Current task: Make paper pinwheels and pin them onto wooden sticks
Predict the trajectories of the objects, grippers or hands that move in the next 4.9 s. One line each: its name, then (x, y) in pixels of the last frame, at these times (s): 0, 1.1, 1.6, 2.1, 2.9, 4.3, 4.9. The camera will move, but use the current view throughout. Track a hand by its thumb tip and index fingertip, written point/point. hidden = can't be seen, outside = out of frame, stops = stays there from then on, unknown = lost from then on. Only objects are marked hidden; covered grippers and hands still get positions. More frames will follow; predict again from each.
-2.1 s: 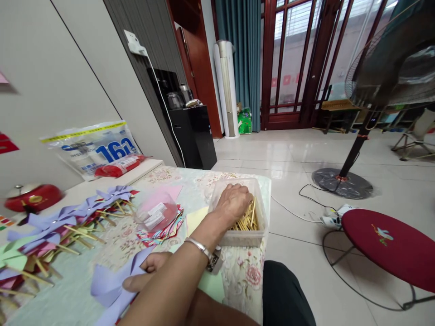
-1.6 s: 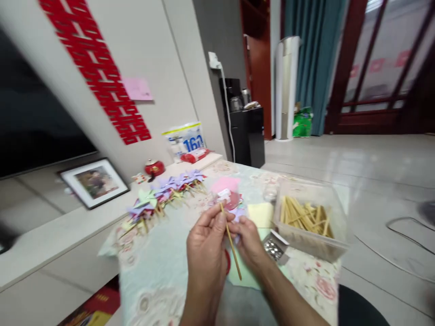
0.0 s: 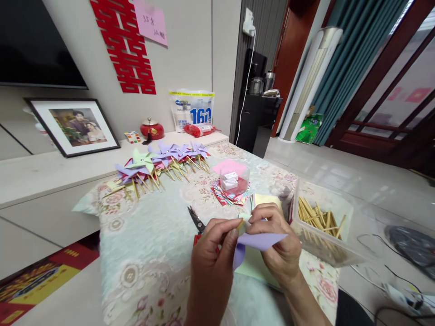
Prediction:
purple paper pinwheel: (251, 244) (253, 241) (253, 241) (255, 241) (259, 243) (233, 228) (230, 231)
wooden stick: (240, 225) (244, 227) (245, 227) (216, 244) (216, 246) hidden hidden
left hand: (238, 231)/(244, 225) (236, 239)/(246, 222) (231, 241)/(246, 225) (232, 241)/(247, 229) (236, 243)/(252, 239) (240, 228)/(233, 235) (236, 227)/(230, 235)
right hand: (252, 229)/(246, 235) (254, 228)/(246, 234) (256, 228)/(248, 235) (259, 230)/(249, 227) (262, 231)/(253, 233) (248, 225)/(244, 211) (247, 223)/(237, 220)

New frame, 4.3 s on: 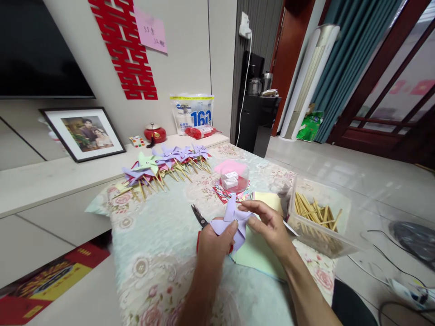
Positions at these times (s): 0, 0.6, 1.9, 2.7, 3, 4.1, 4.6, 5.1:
purple paper pinwheel: (233, 222) (230, 224) (228, 220) (209, 213) (208, 211) (216, 204) stops
wooden stick: hidden hidden (225, 245) (217, 245) (217, 245) (225, 240) (226, 240) (233, 214)
left hand: (239, 222)/(233, 229) (236, 221)/(231, 229) (232, 218)/(230, 225) (215, 212)/(213, 215) (210, 211)/(211, 217) (217, 216)/(212, 214) (215, 216)/(213, 215) unknown
right hand: (246, 218)/(243, 206) (245, 217)/(236, 214) (236, 221)/(231, 223) (224, 237)/(227, 240) (213, 258)/(222, 261) (222, 248)/(228, 252) (226, 251)/(228, 253) (244, 220)/(244, 229)

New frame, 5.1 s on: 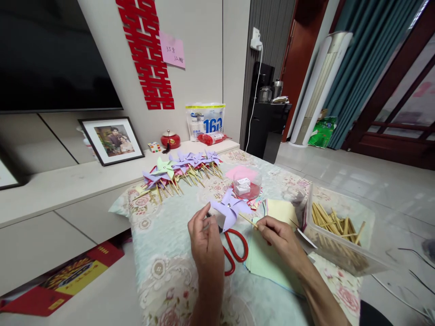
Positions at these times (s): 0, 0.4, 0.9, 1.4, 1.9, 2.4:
purple paper pinwheel: (230, 207) (234, 207) (234, 213) (233, 215) (232, 211) (230, 230)
wooden stick: (248, 220) (255, 215) (256, 217) (255, 218) (254, 217) (253, 225)
right hand: (260, 227)/(260, 236) (267, 217)/(264, 223) (269, 217)/(266, 223) (268, 218)/(265, 225) (268, 218)/(264, 224) (266, 221)/(262, 228)

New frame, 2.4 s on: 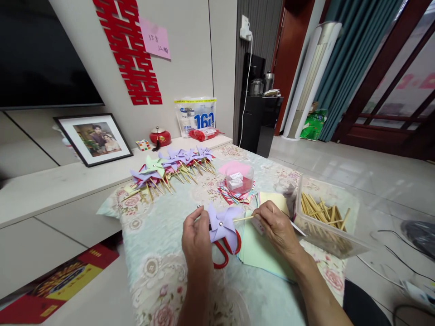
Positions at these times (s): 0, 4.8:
left hand: (204, 211)/(204, 209) (257, 236)/(260, 223)
right hand: (257, 214)/(253, 220) (195, 297)/(184, 308)

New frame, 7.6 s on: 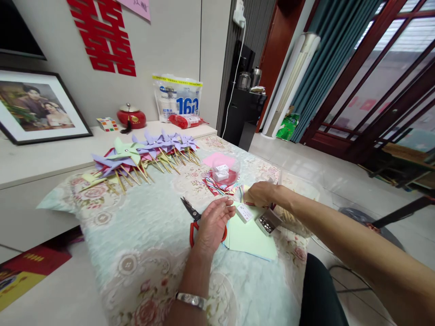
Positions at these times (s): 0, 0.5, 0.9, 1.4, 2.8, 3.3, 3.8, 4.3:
yellow paper square: (249, 191) (251, 194) (251, 192) (254, 183) (228, 197) (228, 196) (231, 200) (232, 210)
left hand: (228, 203)/(228, 200) (228, 204)/(228, 200) (228, 204)/(228, 200) (228, 204)/(227, 200) (225, 204)/(219, 197) (229, 205)/(225, 198) (231, 207)/(226, 204) (222, 204)/(218, 199)
right hand: (259, 205)/(257, 205) (256, 201)/(258, 199) (257, 193)/(256, 194) (263, 180)/(261, 183) (241, 197)/(243, 185) (231, 205)/(229, 200) (232, 204)/(228, 206) (230, 209)/(228, 213)

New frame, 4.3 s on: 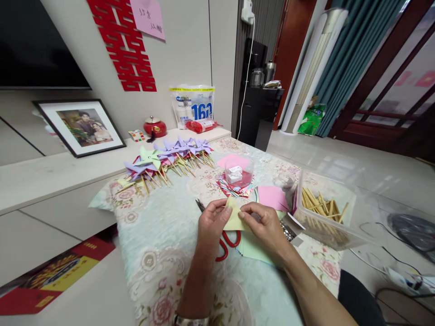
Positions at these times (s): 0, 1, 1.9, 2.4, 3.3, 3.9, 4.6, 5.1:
yellow paper square: (234, 216) (238, 214) (244, 223) (245, 226) (236, 256) (239, 212) (235, 225) (236, 281)
left hand: (232, 207)/(228, 202) (245, 219)/(238, 214) (241, 221)/(241, 215) (241, 216)/(235, 208) (229, 208)/(230, 208) (241, 216)/(236, 211) (233, 223)/(230, 221) (235, 274)/(232, 268)
right hand: (241, 213)/(239, 217) (244, 210)/(246, 216) (246, 215)/(245, 212) (246, 207)/(243, 199) (239, 243)/(234, 249) (242, 211)/(240, 215) (239, 223)/(239, 223) (239, 268)/(233, 263)

